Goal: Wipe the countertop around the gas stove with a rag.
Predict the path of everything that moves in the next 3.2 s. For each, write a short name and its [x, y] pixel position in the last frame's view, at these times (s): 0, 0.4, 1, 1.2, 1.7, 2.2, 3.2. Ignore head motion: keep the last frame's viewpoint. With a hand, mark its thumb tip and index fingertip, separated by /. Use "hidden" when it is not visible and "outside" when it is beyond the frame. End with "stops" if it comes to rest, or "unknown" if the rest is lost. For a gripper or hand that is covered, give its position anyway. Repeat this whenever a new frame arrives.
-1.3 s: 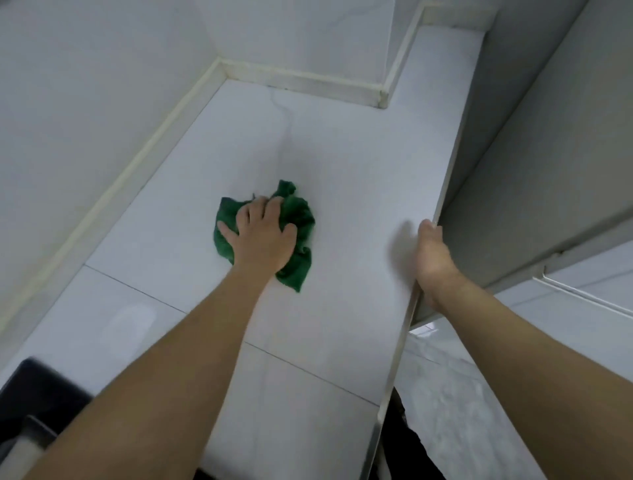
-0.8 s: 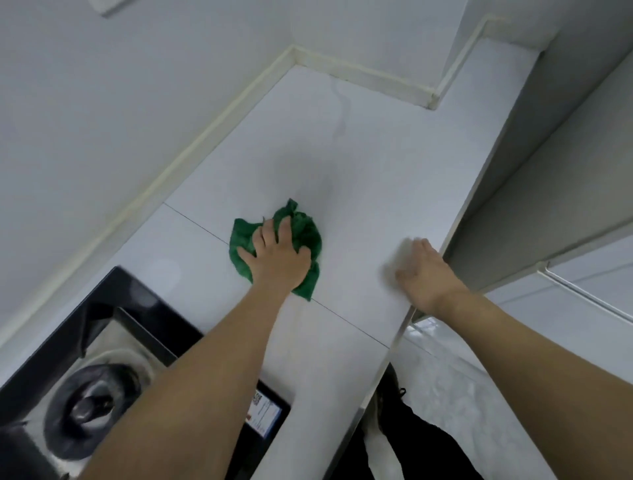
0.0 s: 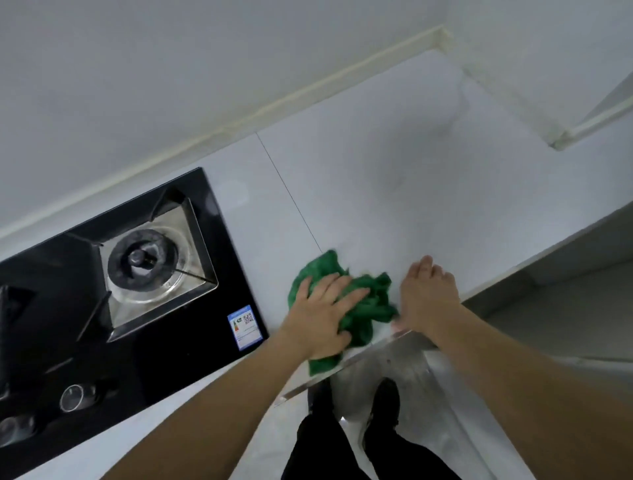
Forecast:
green rag: [341, 305] [344, 330] [287, 300] [281, 322] outside outside outside
left hand: [348, 333]/[363, 285] [358, 374]/[366, 317] [292, 291]/[284, 276] [283, 314]/[274, 300] outside/[193, 457] outside outside
right hand: [391, 320]/[420, 257] [393, 320]/[415, 262] [343, 298]/[340, 257] [324, 312]/[317, 271] [230, 416]/[185, 386] outside outside

